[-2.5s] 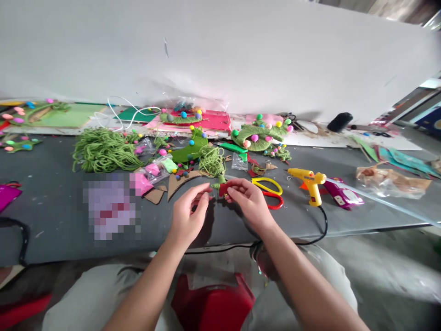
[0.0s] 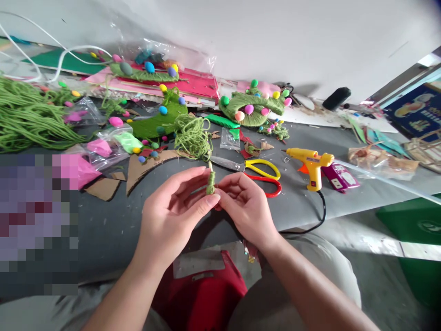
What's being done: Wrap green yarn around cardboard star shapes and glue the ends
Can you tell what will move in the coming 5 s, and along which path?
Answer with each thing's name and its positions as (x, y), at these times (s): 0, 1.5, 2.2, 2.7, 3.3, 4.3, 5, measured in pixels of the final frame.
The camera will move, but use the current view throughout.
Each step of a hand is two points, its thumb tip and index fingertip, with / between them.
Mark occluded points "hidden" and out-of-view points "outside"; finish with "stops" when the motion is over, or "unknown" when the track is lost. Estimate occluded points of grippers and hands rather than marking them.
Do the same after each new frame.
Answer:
cardboard star partly wrapped in green yarn: (211, 184) (186, 179) (189, 180) (190, 180) (190, 180) (190, 179) (195, 188)
yellow hot glue gun: (311, 164) (266, 193) (249, 201) (249, 201) (249, 201) (249, 200) (252, 197)
left hand: (218, 197)/(207, 172) (201, 188)/(186, 173) (204, 190)/(189, 173) (204, 190)/(189, 174) (204, 190)/(190, 174) (205, 191)/(190, 173) (185, 194)/(198, 177)
right hand: (212, 193)/(218, 189) (246, 201)/(243, 202) (231, 208)/(231, 218) (231, 208)/(234, 219) (230, 208)/(236, 220) (230, 207)/(237, 220) (235, 206)/(237, 217)

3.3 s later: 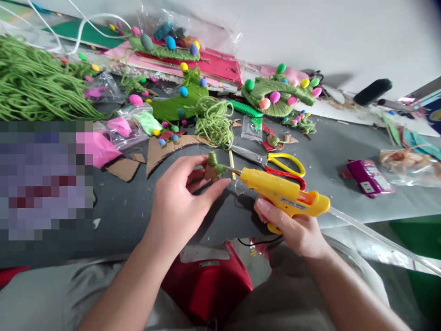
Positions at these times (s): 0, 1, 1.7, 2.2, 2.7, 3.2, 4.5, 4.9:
cardboard star partly wrapped in green yarn: (214, 167) (214, 167) (218, 177) stops
left hand: (230, 180)/(213, 161) (230, 180)/(213, 160) (207, 182)/(223, 165) stops

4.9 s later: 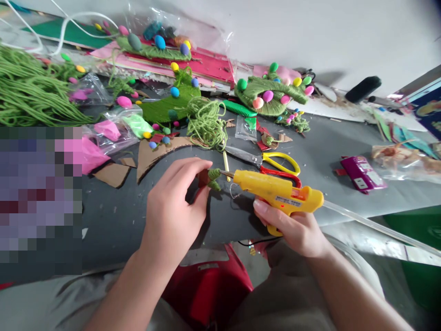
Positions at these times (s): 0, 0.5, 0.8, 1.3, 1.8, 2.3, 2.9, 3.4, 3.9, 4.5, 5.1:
cardboard star partly wrapped in green yarn: (211, 178) (211, 178) (211, 177) (209, 176) (198, 186) (168, 210) (134, 163) (126, 152) (150, 141) (263, 184) (269, 180)
yellow hot glue gun: (278, 193) (278, 193) (277, 194) (316, 183) (343, 145) (336, 146) (369, 151) stops
green yarn strand: hidden hidden hidden hidden hidden hidden hidden outside hidden (272, 143) (272, 168)
left hand: (200, 184)/(215, 166) (203, 183)/(213, 165) (204, 184)/(212, 165) (201, 183)/(209, 164) (205, 201)/(201, 175) (181, 228)/(170, 196) (153, 189)/(149, 165) (146, 173)/(140, 153) (184, 166)/(167, 135) (278, 228)/(266, 179) (286, 215)/(272, 178)
right hand: (255, 203)/(264, 219) (255, 203)/(265, 219) (255, 204)/(263, 219) (287, 190)/(277, 190) (322, 148)/(324, 159) (322, 159)/(330, 162) (188, 112)/(184, 102) outside unknown

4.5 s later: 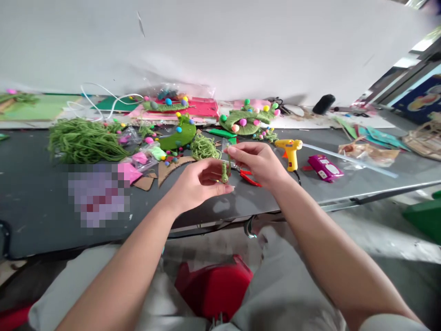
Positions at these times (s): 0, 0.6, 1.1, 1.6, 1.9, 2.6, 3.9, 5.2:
cardboard star partly wrapped in green yarn: (225, 172) (230, 171) (229, 169) (211, 171) (176, 163) (185, 144) (215, 168) (224, 188)
green yarn strand: (224, 152) (237, 166) (231, 162) (249, 152) (283, 125) (228, 159) (227, 146) (231, 149)
left hand: (233, 192)/(228, 170) (242, 188)/(234, 171) (242, 186)/(230, 169) (219, 182)/(213, 173) (188, 173)/(178, 168) (201, 149)/(192, 146) (228, 181)/(220, 167) (231, 153)/(231, 153)
right hand: (229, 149)/(226, 153) (238, 164)/(239, 175) (233, 161)/(232, 167) (278, 125)/(278, 132) (318, 106)/(312, 116) (236, 152)/(237, 159) (230, 145)/(225, 140) (235, 149)/(229, 146)

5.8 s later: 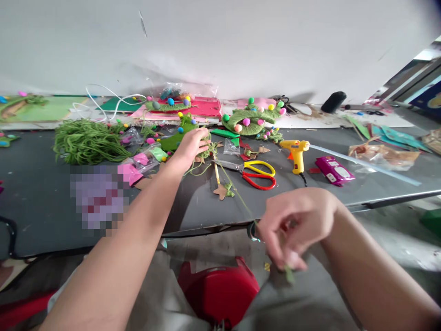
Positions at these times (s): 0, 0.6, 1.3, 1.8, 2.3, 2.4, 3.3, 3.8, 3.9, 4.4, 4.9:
green yarn strand: (247, 208) (222, 151) (208, 162) (246, 153) (243, 177) (244, 172) (237, 179) (229, 158) (221, 165) (232, 171) (234, 174)
small tangled bundle of green yarn: (203, 149) (202, 149) (204, 144) (195, 144) (189, 140) stops
left hand: (209, 130)/(211, 132) (207, 137)/(207, 130) (210, 139)/(210, 133) (188, 130)/(189, 123) (231, 164)/(231, 149) (242, 179)/(246, 166) (229, 176)/(235, 173) (176, 143)/(178, 141) (171, 143)/(170, 139) (216, 161)/(218, 160) (220, 170)/(216, 178)
right hand: (288, 267)/(278, 260) (235, 154)/(233, 154) (209, 155)/(209, 160) (281, 147)/(280, 157) (254, 159)/(253, 167) (248, 170)/(248, 176) (240, 175)/(240, 173) (277, 138)/(275, 145) (273, 140)/(272, 145) (232, 176)/(228, 153) (244, 152)/(245, 160)

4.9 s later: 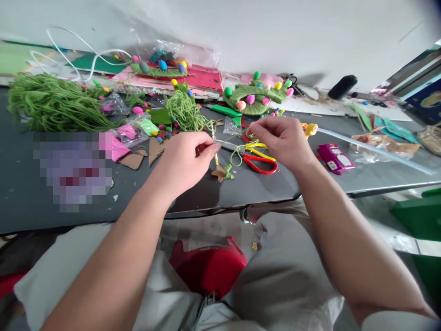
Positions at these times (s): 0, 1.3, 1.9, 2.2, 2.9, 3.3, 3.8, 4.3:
cardboard star partly wrapped in green yarn: (222, 173) (224, 174) (233, 141) (230, 138) (219, 129) (219, 126) (220, 125) (222, 129)
green yarn strand: (236, 153) (241, 156) (241, 159) (241, 159) (237, 162) (234, 157) (238, 159) (239, 160)
left hand: (221, 146)/(216, 156) (219, 177)/(219, 170) (237, 149)/(230, 149) (237, 146)/(226, 143) (224, 132)/(214, 130) (224, 128)/(214, 128) (223, 128)/(213, 128) (228, 134)/(215, 132)
right hand: (250, 127)/(250, 137) (249, 152)/(248, 153) (243, 141)/(245, 147) (240, 139)/(240, 145) (228, 144)/(229, 148) (229, 146)/(226, 146) (229, 140)/(228, 148) (234, 133)/(231, 135)

